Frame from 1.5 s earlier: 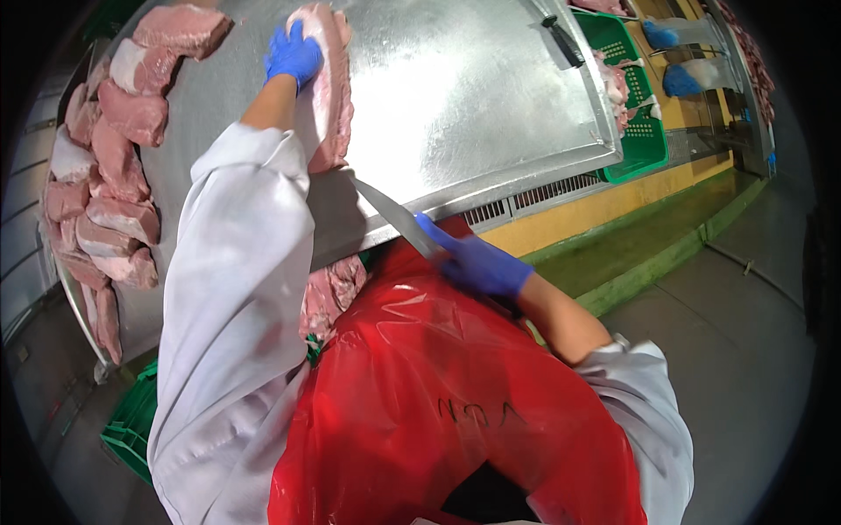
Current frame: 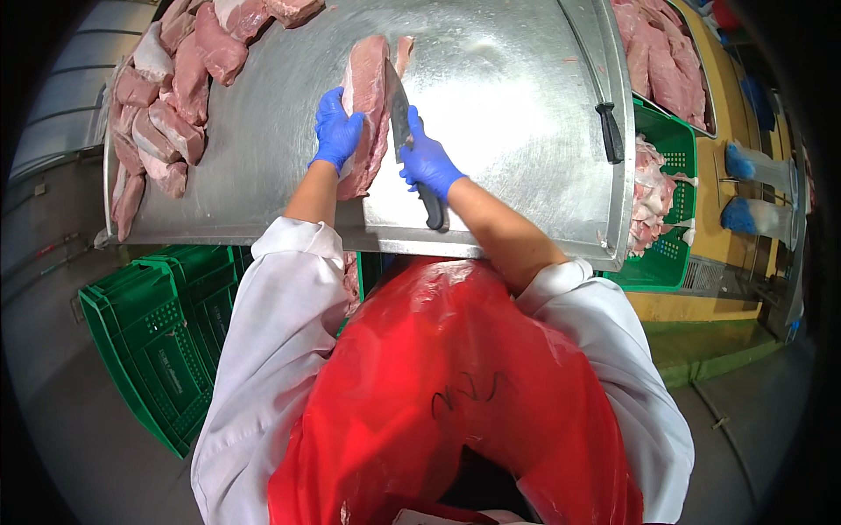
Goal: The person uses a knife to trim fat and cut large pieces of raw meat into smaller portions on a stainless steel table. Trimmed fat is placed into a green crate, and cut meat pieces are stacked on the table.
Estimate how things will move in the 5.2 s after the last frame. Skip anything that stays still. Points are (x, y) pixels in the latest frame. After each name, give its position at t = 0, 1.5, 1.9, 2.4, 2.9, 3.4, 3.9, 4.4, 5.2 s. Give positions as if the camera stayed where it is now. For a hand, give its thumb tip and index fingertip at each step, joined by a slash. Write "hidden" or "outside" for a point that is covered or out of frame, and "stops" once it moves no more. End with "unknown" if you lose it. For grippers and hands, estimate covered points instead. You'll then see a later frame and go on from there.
large black-handled knife: (409, 142) (335, 150) (344, 178) (408, 222) (524, 162) (491, 110) (426, 82) (400, 93) (518, 146)
slim pork loin: (365, 115) (302, 115) (295, 125) (290, 148) (329, 137) (355, 117) (342, 128) (341, 132) (322, 149)
thin meat trimming strip: hidden (257, 145) (230, 165) (214, 306) hidden hidden hidden hidden hidden
left hand: (359, 114)/(336, 89) (238, 120)/(245, 118) (204, 129)/(210, 133) (185, 306)/(183, 300) (363, 141)/(348, 126) (378, 74)/(364, 75) (343, 150)/(323, 123) (338, 149)/(326, 119) (384, 124)/(363, 116)
right hand: (403, 154)/(416, 115) (348, 150)/(310, 132) (358, 174)/(320, 159) (434, 213)/(389, 202) (524, 190)/(534, 140) (492, 130)/(503, 87) (427, 98)/(431, 57) (397, 110)/(406, 71) (510, 177)/(531, 132)

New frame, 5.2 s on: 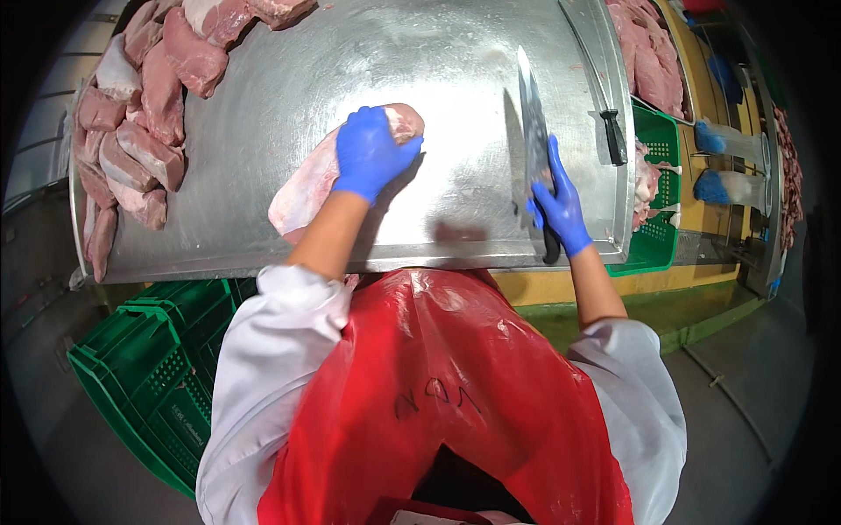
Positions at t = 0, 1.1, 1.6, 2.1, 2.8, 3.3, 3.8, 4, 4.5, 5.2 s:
large black-handled knife: (537, 155) (418, 179) (378, 78) (386, 155) (320, 179) (309, 222) (318, 278) (264, 259) (382, 122) (488, 125)
slim pork loin: (335, 164) (337, 166) (341, 165) (320, 186) (319, 182) stops
long fat strip: hidden hidden hidden (372, 114) (333, 143) (326, 159) (345, 162) (540, 74) hidden hidden
left hand: (397, 133)/(373, 125) (362, 117)/(363, 126) (400, 99)/(398, 105) (409, 97)/(408, 104) (408, 86)/(403, 90) (418, 93)/(410, 92) (478, 95)/(475, 91) (743, 221)/(751, 211) (303, 205)/(294, 197) (365, 126)/(343, 129)
right hand: (532, 186)/(549, 141) (417, 185)/(408, 135) (399, 167)/(399, 144) (393, 179)/(391, 171) (342, 218)/(330, 175) (309, 234)/(297, 224) (311, 282)/(285, 237) (285, 277)/(245, 238) (392, 131)/(377, 90) (490, 160)/(497, 109)

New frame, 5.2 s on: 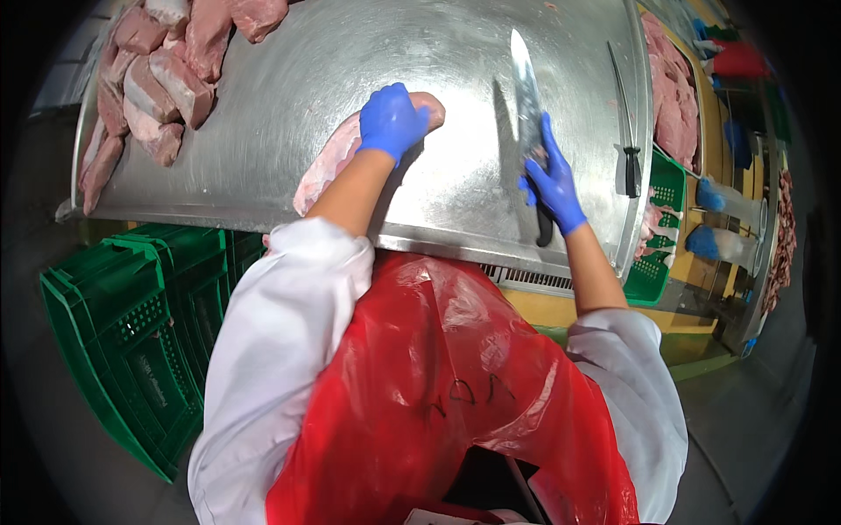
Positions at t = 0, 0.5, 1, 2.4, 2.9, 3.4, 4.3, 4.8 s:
large black-handled knife: (532, 135) (436, 168) (409, 148) (347, 184) (347, 234) (254, 264) (387, 150) (363, 110)
slim pork loin: (357, 144) (375, 142) (351, 152) stops
long fat strip: hidden hidden (369, 106) (300, 148) (250, 164) (510, 163) hidden hidden
left hand: (415, 108)/(392, 106) (385, 97)/(381, 103) (378, 75)/(378, 83) (294, 76)/(292, 85) (196, 77)/(197, 85) (703, 225)/(698, 218) (277, 158)/(268, 158) (325, 133)/(326, 136)
right hand: (527, 167)/(543, 123) (446, 176)/(434, 136) (403, 139)/(400, 105) (348, 185)/(336, 147) (348, 239)/(329, 195) (314, 281)/(279, 251) (399, 164)/(387, 117) (366, 115)/(355, 78)

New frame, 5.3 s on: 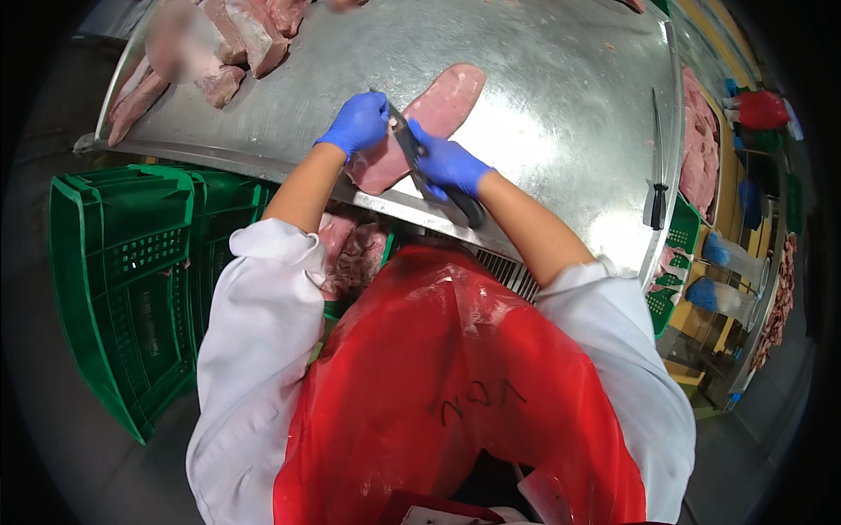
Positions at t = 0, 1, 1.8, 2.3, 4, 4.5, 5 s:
large black-handled knife: (415, 155) (483, 216) (623, 290) (633, 235) (590, 222) (575, 105) (566, 102)
large fat-covered pork loin: hidden hidden hidden hidden (483, 124) (519, 136) (515, 132)
trimmed pork loin half: hidden (446, 107) (432, 104) (738, 129) hidden hidden hidden
left hand: (382, 110)/(379, 111) (348, 103)/(357, 97) (438, 94)/(425, 72) (727, 81)/(718, 82) (506, 107)/(507, 67) (530, 126)/(549, 94) unknown
right hand: (428, 170)/(417, 131) (503, 242)/(498, 199) (612, 312)/(635, 288) (626, 262)/(647, 236) (574, 242)/(594, 227) (575, 104)/(589, 85) (564, 106)/(577, 81)

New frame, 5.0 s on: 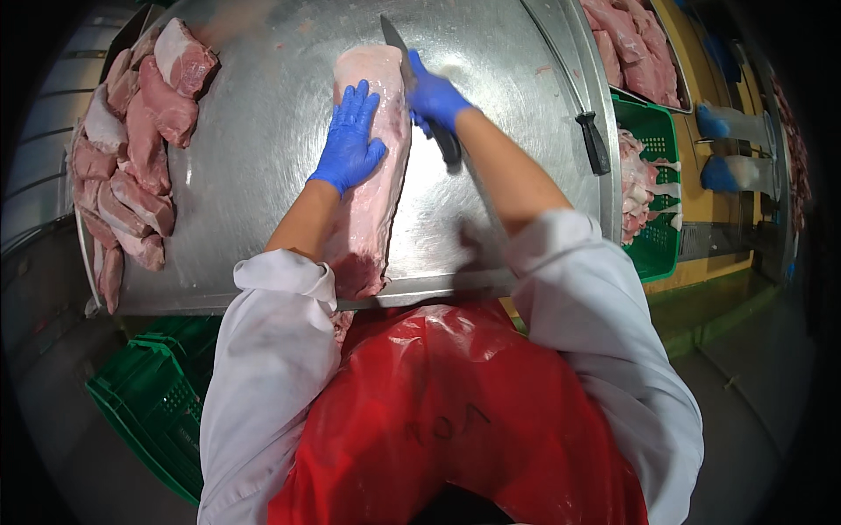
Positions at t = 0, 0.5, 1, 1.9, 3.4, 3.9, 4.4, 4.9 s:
large black-handled knife: (415, 89) (411, 170) (389, 271) (569, 251) (463, 102) (476, 191) (464, 235) (375, 159)
large fat-covered pork loin: (373, 165) (370, 160) (363, 172) (344, 150) (411, 161) (395, 183) (375, 189) (366, 200)
long pink meat strip: hidden hidden hidden (423, 97) (459, 89) (406, 112) (226, 201) (244, 247)
right hand: (412, 99)/(418, 56) (406, 169)/(417, 121) (392, 283)/(405, 231) (563, 270)/(590, 227) (460, 110)/(465, 67) (485, 198)/(456, 151) (488, 251)/(457, 201) (375, 172)/(371, 119)

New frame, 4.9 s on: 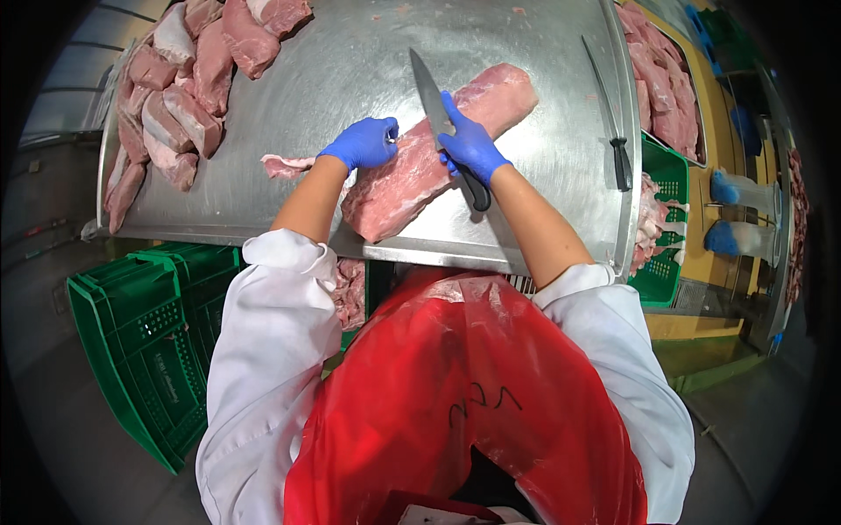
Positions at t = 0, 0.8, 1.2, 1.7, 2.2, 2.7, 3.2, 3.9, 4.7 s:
large black-handled knife: (443, 129) (489, 164) (431, 148) (422, 212) (416, 175) (376, 209) (371, 273) (474, 94) (524, 91)
large fat-covered pork loin: (434, 155) (422, 160) (414, 162) (418, 161) (408, 163) (400, 162) (400, 162) (439, 156) (451, 159)
short pink meat slice: hidden hidden hidden hidden hidden (355, 214) (275, 255) hidden hidden
left hand: (396, 149)/(390, 136) (392, 158)/(382, 146) (373, 160)/(370, 160) (326, 143)/(327, 143) (357, 179)/(356, 181) (347, 183)/(348, 185) (231, 284)/(229, 288) (295, 163)/(287, 152) (413, 194)/(397, 147)
right hand: (442, 138)/(447, 96) (493, 189)/(490, 140) (429, 161)/(434, 116) (427, 220)/(407, 172) (417, 190)/(421, 143) (384, 216)/(360, 183) (394, 272)/(359, 250) (480, 98)/(466, 57) (523, 110)/(530, 71)

